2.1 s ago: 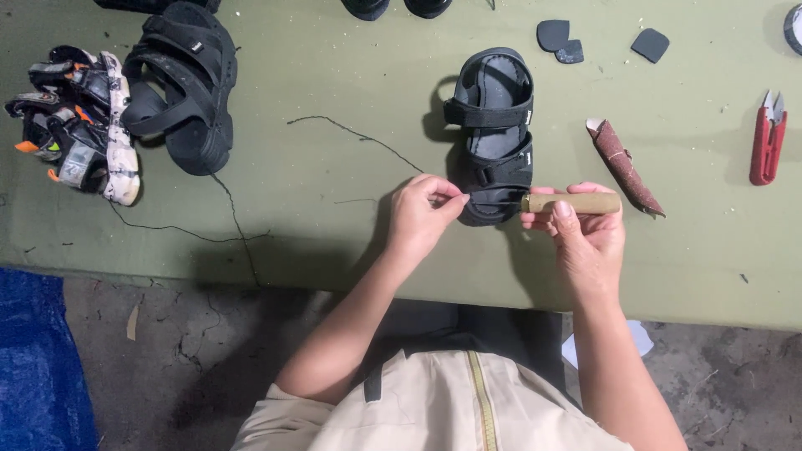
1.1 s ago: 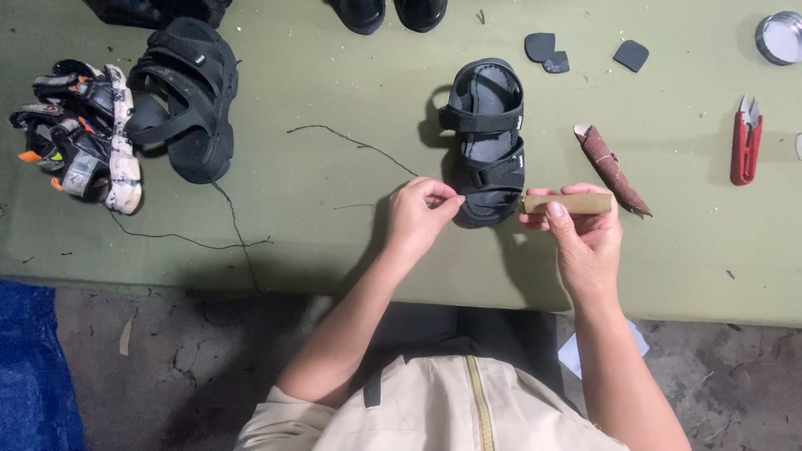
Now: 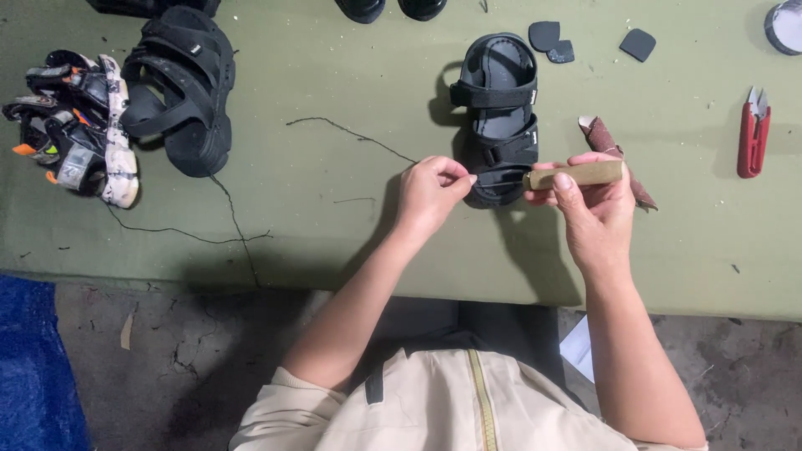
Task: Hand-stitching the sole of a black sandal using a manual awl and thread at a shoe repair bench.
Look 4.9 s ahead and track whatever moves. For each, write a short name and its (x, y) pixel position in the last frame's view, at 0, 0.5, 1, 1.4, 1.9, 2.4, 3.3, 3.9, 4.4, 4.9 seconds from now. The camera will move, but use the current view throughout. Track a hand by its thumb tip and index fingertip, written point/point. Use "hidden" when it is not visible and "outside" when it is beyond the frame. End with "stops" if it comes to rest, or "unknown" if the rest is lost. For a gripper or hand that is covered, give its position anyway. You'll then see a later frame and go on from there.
wooden-handled awl: (561, 177) (562, 176) (562, 178) (562, 175) (561, 179) (560, 182) (556, 184) (528, 184) (512, 188) (538, 212)
right hand: (560, 174)/(572, 159) (562, 174)/(577, 161) (555, 177)/(572, 163) (553, 173)/(572, 161) (555, 177)/(572, 165) (556, 179)/(573, 167) (549, 180)/(567, 169) (510, 179)/(540, 178) (492, 185)/(514, 186) (523, 217)/(539, 206)

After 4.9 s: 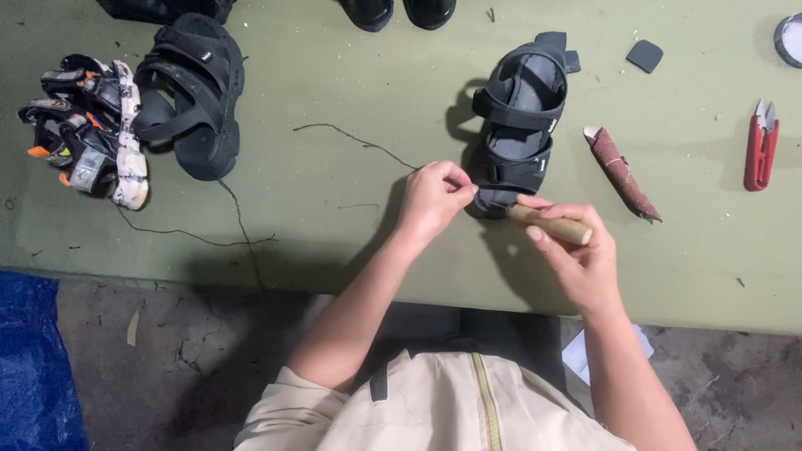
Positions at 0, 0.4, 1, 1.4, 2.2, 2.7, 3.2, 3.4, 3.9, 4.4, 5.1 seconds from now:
wooden-handled awl: (543, 222) (548, 207) (561, 207) (542, 220) (564, 202) (566, 202) (566, 204) (573, 204) (569, 204) stops
right hand: (527, 227)/(543, 216) (542, 205)/(560, 200) (559, 198)/(573, 200) (534, 215)/(563, 214) (573, 195)/(583, 188) (576, 198)/(584, 189) (575, 201)/(583, 193) (581, 200)/(590, 193) (580, 199)/(587, 193) (575, 200)/(583, 193) (574, 202)/(584, 194)

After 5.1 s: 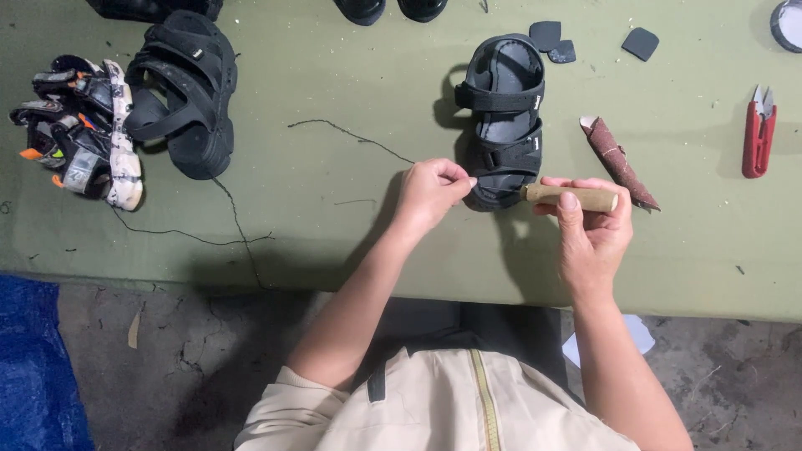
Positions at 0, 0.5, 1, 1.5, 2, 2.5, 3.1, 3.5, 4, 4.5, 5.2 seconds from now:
black sandal with grey insole: (504, 121) (504, 121) (504, 121) (504, 121) (504, 121) (504, 121) (504, 121) (504, 121) (504, 121) (504, 118) (510, 105)
wooden-handled awl: (560, 197) (553, 193) (552, 194) (560, 187) (559, 184) (561, 186) (563, 187) (565, 187) (558, 189) (521, 194) (510, 185)
right hand: (569, 193)/(580, 185) (551, 189)/(566, 180) (549, 192)/(566, 179) (562, 185)/(573, 173) (559, 183)/(570, 170) (559, 183)/(572, 169) (563, 184)/(574, 171) (567, 183)/(577, 170) (559, 186)/(571, 173) (505, 195)/(525, 182) (494, 188)/(503, 172)

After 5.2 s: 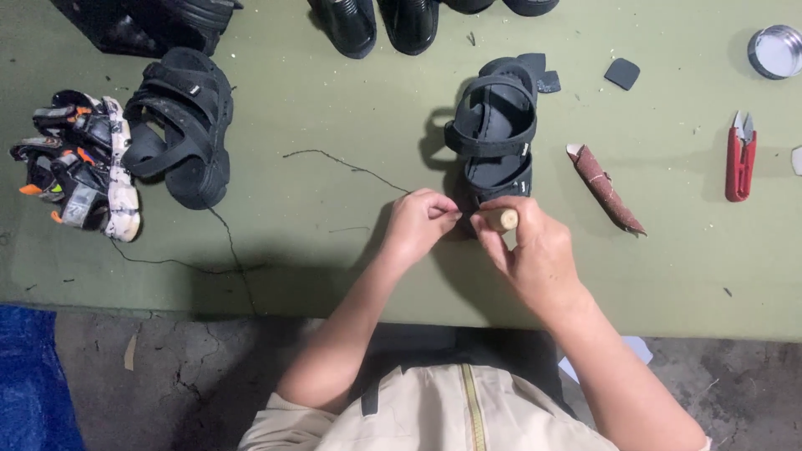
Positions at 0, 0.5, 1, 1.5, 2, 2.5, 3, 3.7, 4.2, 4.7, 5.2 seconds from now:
black sandal with grey insole: (496, 140) (496, 140) (501, 150) (501, 150) (501, 150) (507, 146) (495, 142) (488, 141) (492, 136) (504, 193) (491, 209)
wooden-handled awl: (497, 219) (469, 240) (550, 208) (559, 216) (548, 226) (537, 230) (522, 227) (498, 222) (519, 227) (536, 231) (508, 211)
black stitching thread: (353, 168) (354, 160) (359, 169) (363, 161) (373, 160) (389, 162) (356, 167) (361, 176) stops
left hand: (453, 214)/(456, 210) (453, 216)/(455, 211) (455, 206)/(457, 205) (451, 203)/(453, 204) (455, 195)/(460, 192) (442, 181)/(446, 177) (427, 167)/(429, 159) (445, 209)/(420, 178) (446, 187)/(420, 156) (424, 191)/(434, 159) (438, 183)/(445, 157)
right hand: (481, 222)/(490, 207) (459, 241)/(462, 235) (553, 201)/(572, 196) (559, 214)/(573, 207) (545, 223)/(562, 215) (531, 235)/(551, 227) (518, 237)/(537, 228) (492, 224)/(503, 218) (512, 226)/(530, 221) (532, 236)/(562, 228) (504, 218)/(526, 220)

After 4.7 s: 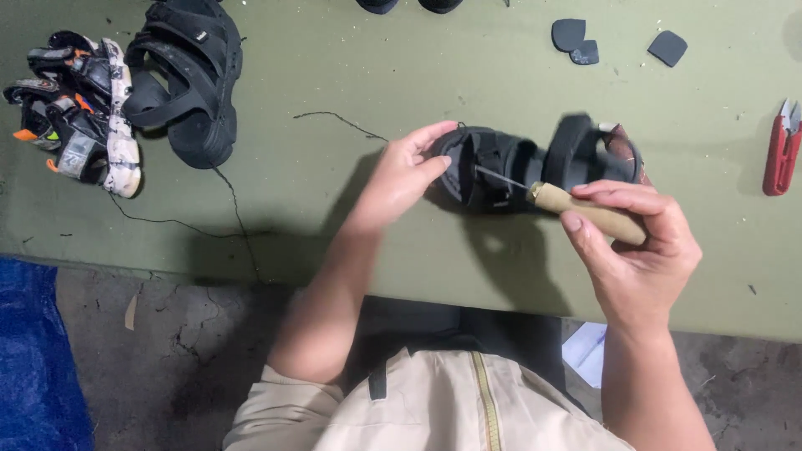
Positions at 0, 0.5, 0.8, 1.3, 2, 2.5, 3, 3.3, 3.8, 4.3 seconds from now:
black sandal with grey insole: (533, 167) (517, 183) (524, 180) (556, 139) (538, 133) (561, 125) (542, 129) (539, 130) (529, 139) (539, 159)
wooden-handled awl: (571, 207) (542, 183) (530, 193) (531, 213) (519, 183) (545, 185) (527, 183) (523, 181) (615, 128) (594, 74)
left hand: (445, 160)/(458, 126) (461, 152)/(469, 125) (472, 159)/(489, 122) (481, 124)/(497, 78) (487, 102)/(502, 56) (501, 100)/(514, 53) (478, 108)/(493, 61) (478, 108)/(493, 62) (487, 117)/(502, 74) (503, 137)/(509, 78)
right hand: (566, 212)/(601, 204) (537, 191)/(563, 194) (531, 212)/(557, 214) (539, 230)/(538, 171) (523, 197)/(524, 142) (552, 201)/(559, 130) (531, 194)/(545, 127) (527, 191)/(536, 130) (572, 134)/(597, 94) (534, 112)/(566, 32)

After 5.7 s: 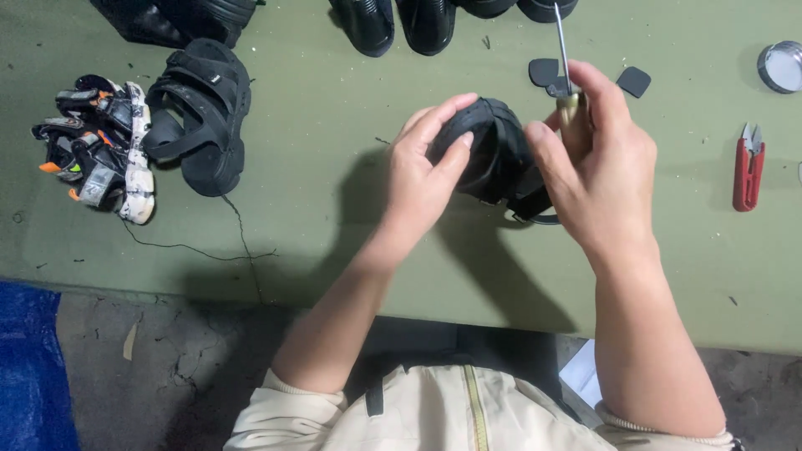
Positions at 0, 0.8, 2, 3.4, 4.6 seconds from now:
wooden-handled awl: (573, 113) (507, 176) (487, 179) (485, 190) (476, 188)
left hand: (462, 138)/(470, 99) (464, 113)/(464, 87) (459, 132)/(461, 86) (449, 133)/(456, 100) (443, 132)/(451, 100)
right hand: (541, 129)/(567, 77) (502, 184)/(504, 140) (489, 190)/(476, 148) (487, 212)/(477, 167) (476, 205)/(471, 159)

